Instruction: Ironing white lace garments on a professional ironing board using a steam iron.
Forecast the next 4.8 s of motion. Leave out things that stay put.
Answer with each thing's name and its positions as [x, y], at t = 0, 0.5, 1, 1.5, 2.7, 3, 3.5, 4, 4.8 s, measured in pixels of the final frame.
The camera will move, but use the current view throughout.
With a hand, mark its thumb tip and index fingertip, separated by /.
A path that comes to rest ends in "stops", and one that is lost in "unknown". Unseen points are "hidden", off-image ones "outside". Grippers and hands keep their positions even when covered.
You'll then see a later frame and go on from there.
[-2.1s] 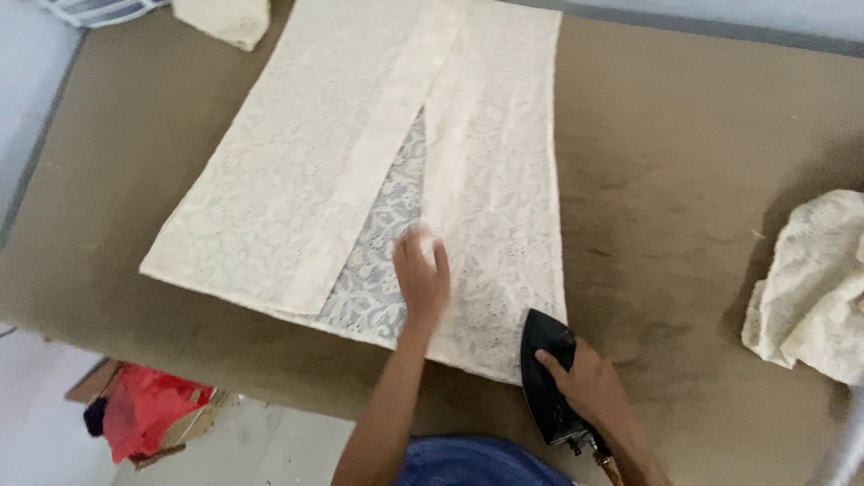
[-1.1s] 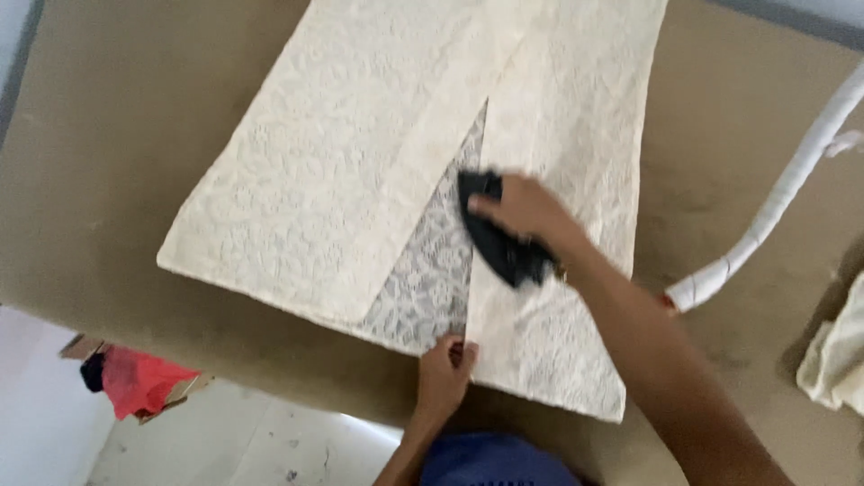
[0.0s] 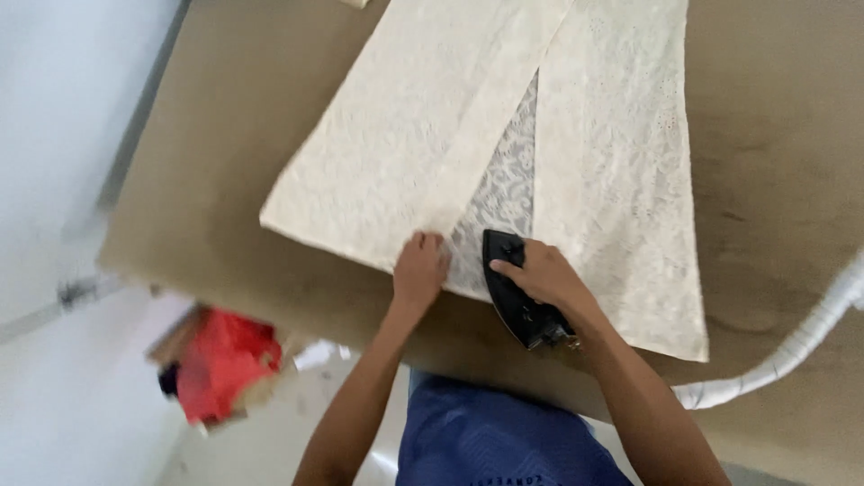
black steam iron: [524, 292] [469, 299] [523, 69] [420, 251] [350, 188] [418, 29] [364, 42] [335, 95] [251, 221]
left hand: [449, 255]/[438, 240] [421, 279]/[432, 262] [421, 279]/[431, 263] [372, 251]/[365, 251] [348, 100]/[350, 108] [345, 105]/[351, 114] [323, 144]/[323, 162] [281, 179]/[300, 196] [218, 211]/[226, 218]
right hand: [491, 265]/[512, 265] [461, 260]/[477, 264] [518, 27]/[532, 50] [406, 216]/[435, 227] [336, 168]/[353, 187] outside/[423, 11] [358, 8]/[366, 27] [327, 59]/[338, 77] [209, 201]/[246, 211]

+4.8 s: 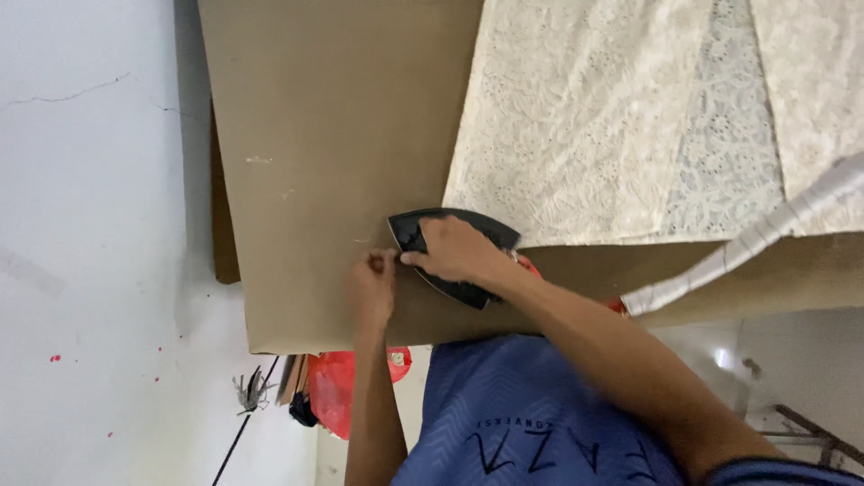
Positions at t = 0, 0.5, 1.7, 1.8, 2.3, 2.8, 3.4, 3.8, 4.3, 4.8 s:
black steam iron: [454, 254] [582, 234] outside outside [857, 78] stops
cream lace blouse: [655, 121] [655, 121] [655, 121] [655, 121] [641, 60] [629, 191] [727, 277] outside outside outside
left hand: [388, 254]/[392, 257] [441, 242]/[429, 241] [466, 178]/[449, 166] [459, 177]/[438, 165] [461, 190]/[436, 198] [472, 285]/[449, 283] [631, 257]/[601, 246] outside outside outside
right hand: [401, 250]/[431, 243] [550, 247]/[563, 229] outside outside outside unknown

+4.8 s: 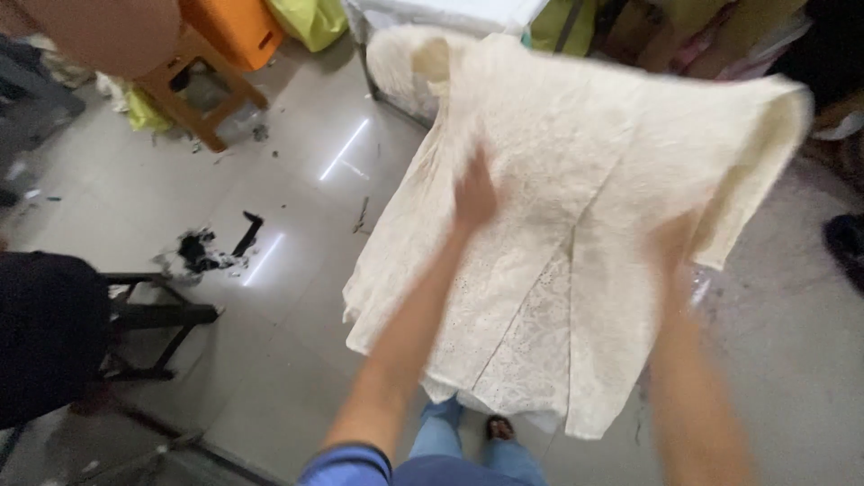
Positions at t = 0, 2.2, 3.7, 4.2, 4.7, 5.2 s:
left hand: [497, 178]/[482, 149] outside outside outside outside outside
right hand: [655, 215]/[678, 201] outside outside outside outside outside

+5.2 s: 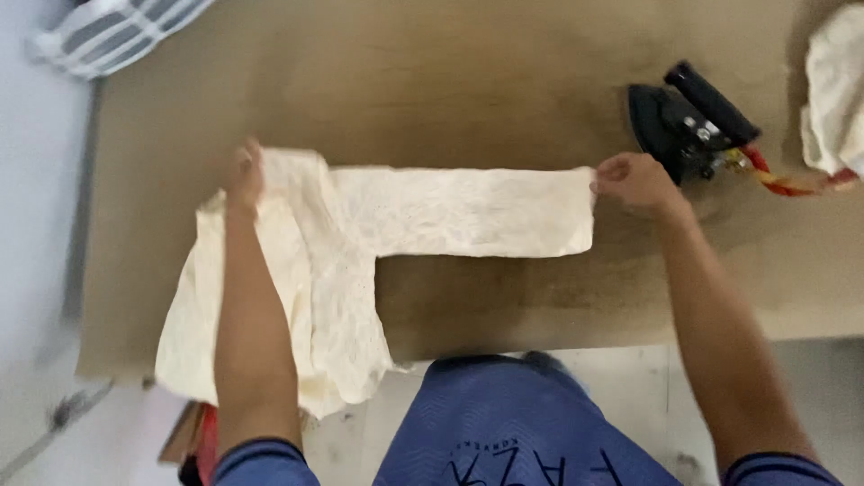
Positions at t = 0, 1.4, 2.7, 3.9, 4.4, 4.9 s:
black steam iron: [683, 126] [683, 126] [683, 126] [592, 200] [609, 209] [469, 249]
left hand: [247, 148]/[239, 158] [531, 183]/[535, 167] [582, 147]/[586, 125] [569, 140]/[571, 129] [387, 253]/[413, 229] [388, 258]/[393, 210]
right hand: [592, 192]/[604, 175] [571, 221]/[596, 181] [596, 219]/[600, 218] [582, 152]/[609, 162] [578, 182]/[615, 189] [414, 244]/[443, 240]

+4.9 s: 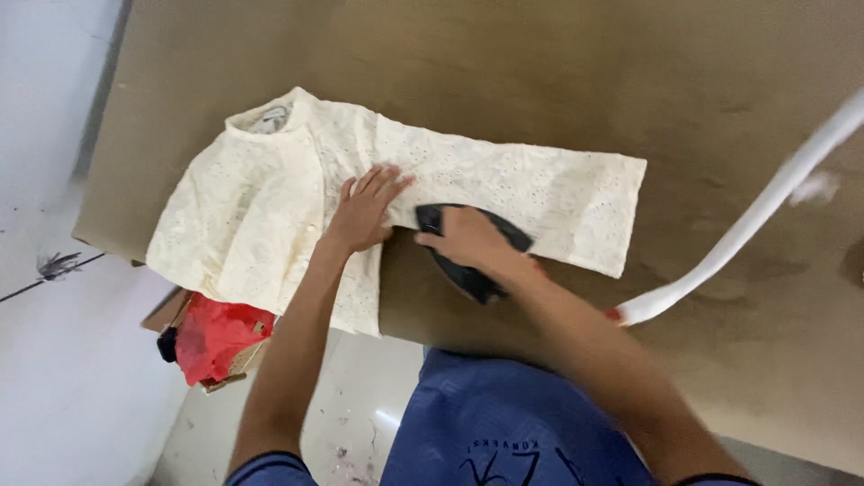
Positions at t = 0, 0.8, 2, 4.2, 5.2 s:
black steam iron: [473, 251] [425, 190] [486, 180] [698, 117] [698, 117]
cream lace blouse: [317, 196] [336, 197] [349, 208] [535, 267] [513, 252]
left hand: [391, 230]/[410, 183] [302, 104]/[299, 101] [231, 181]/[218, 174] [293, 187]/[296, 188] [518, 178]/[504, 173]
right hand: [418, 231]/[449, 234] [387, 163]/[426, 175] [445, 152]/[484, 159] [639, 174]/[652, 170] [672, 103]/[711, 91]

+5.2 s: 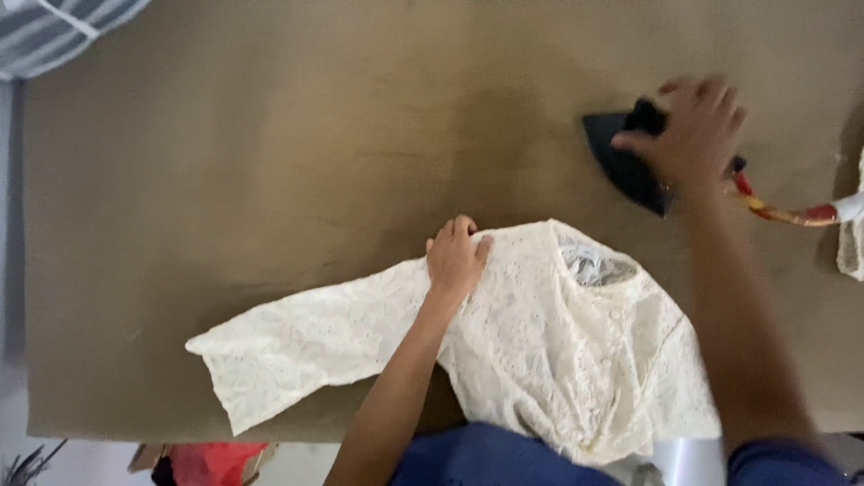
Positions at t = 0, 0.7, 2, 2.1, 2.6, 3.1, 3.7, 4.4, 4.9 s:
black steam iron: [648, 155] [516, 215] [490, 195] [490, 195] [517, 139] [386, 380] [264, 421] [202, 322] [317, 319]
left hand: [489, 240]/[472, 236] [360, 329]/[347, 319] [225, 355]/[227, 365] [225, 356]/[230, 367] [227, 371]/[234, 385] [238, 361]/[241, 376] [205, 335]/[199, 328] [142, 315]/[148, 312] [223, 305]/[220, 303]
right hand: [621, 137]/[656, 117] [494, 199]/[537, 203] [412, 344]/[426, 300] [415, 357]/[430, 300] [514, 92]/[530, 95] [383, 388]/[422, 351] [242, 447]/[280, 406] [162, 325]/[203, 318] [298, 299]/[346, 292]

